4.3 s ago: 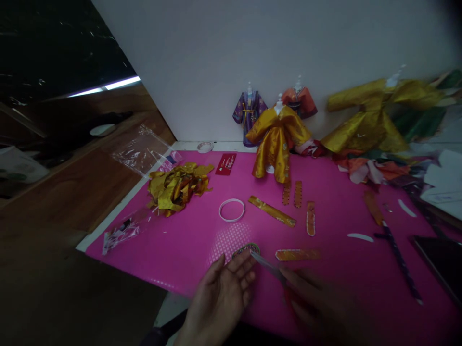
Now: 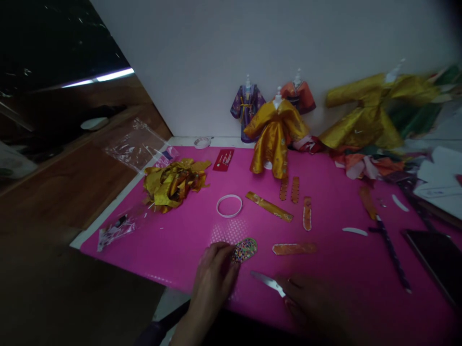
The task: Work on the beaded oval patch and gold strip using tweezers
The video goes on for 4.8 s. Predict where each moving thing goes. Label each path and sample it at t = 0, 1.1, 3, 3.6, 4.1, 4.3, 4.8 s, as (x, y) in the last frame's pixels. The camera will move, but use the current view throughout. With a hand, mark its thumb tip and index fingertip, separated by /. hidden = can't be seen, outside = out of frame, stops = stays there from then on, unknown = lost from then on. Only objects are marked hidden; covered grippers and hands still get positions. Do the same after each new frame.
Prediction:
red-handled metal scissors: hidden (282, 294) hidden (308, 277) stops
left hand: (235, 262)/(237, 249) (237, 263)/(238, 247) (266, 262)/(275, 256) (272, 274)/(278, 260) stops

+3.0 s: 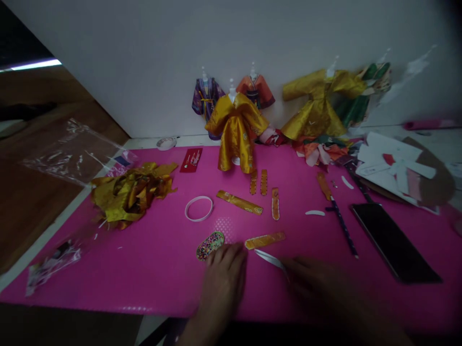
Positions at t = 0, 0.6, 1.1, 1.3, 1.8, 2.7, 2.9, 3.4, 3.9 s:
red-handled metal scissors: hidden (280, 266) (280, 266) (281, 266) (281, 266) (281, 267) (283, 266) (315, 252) (304, 258)
left hand: (240, 261)/(249, 253) (247, 272)/(251, 256) (248, 271)/(251, 256) (248, 271)/(251, 256) (248, 271)/(251, 256) (247, 271)/(251, 256) (246, 270)/(251, 257) stops

